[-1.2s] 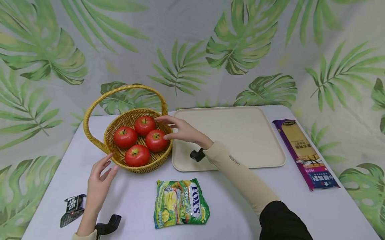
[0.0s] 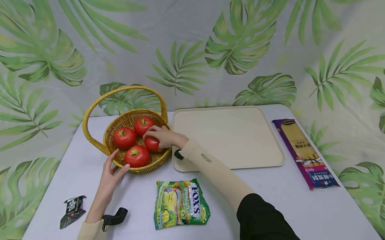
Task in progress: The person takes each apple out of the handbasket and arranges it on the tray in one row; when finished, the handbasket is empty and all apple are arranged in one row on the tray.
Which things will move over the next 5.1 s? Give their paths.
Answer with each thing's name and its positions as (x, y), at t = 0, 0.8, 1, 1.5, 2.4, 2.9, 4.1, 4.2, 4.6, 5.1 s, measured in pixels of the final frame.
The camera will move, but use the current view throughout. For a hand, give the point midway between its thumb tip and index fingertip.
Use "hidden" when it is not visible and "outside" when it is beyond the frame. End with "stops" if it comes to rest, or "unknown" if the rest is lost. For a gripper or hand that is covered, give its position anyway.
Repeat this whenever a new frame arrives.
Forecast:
red apple: (155, 141) (161, 131) (174, 127) (189, 127) (189, 135) stops
red apple: (137, 157) (137, 157) (137, 157) (137, 157) (137, 157) (137, 157) (134, 158) (134, 157) (139, 148) (159, 130)
right hand: (155, 144) (162, 130) (173, 125) (189, 124) (187, 129) (173, 124) (137, 156) (137, 157) (140, 148) (160, 129)

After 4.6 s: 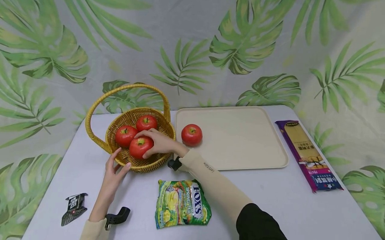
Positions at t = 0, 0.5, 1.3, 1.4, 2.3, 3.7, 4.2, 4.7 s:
red apple: (141, 147) (162, 130) (213, 122) (214, 125) (214, 134) stops
right hand: (142, 146) (163, 128) (214, 120) (215, 123) (215, 131) (147, 120) (144, 119) (146, 123)

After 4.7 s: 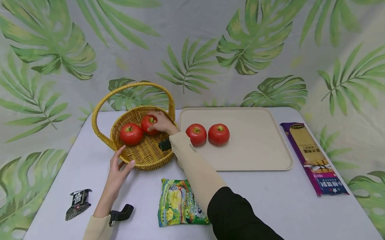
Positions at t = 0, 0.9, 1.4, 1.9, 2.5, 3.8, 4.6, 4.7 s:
red apple: (151, 125) (149, 122) (163, 121) (209, 118) (242, 124) (242, 135) stops
right hand: (151, 121) (150, 118) (166, 118) (211, 115) (244, 120) (240, 123) (173, 125) (166, 125)

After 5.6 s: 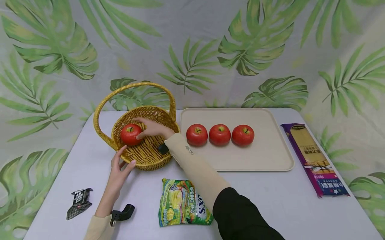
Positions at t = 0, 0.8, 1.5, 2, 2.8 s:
red apple: (132, 135) (131, 136) (141, 125) (170, 125) (242, 118)
right hand: (138, 128) (134, 133) (143, 123) (172, 121) (246, 114)

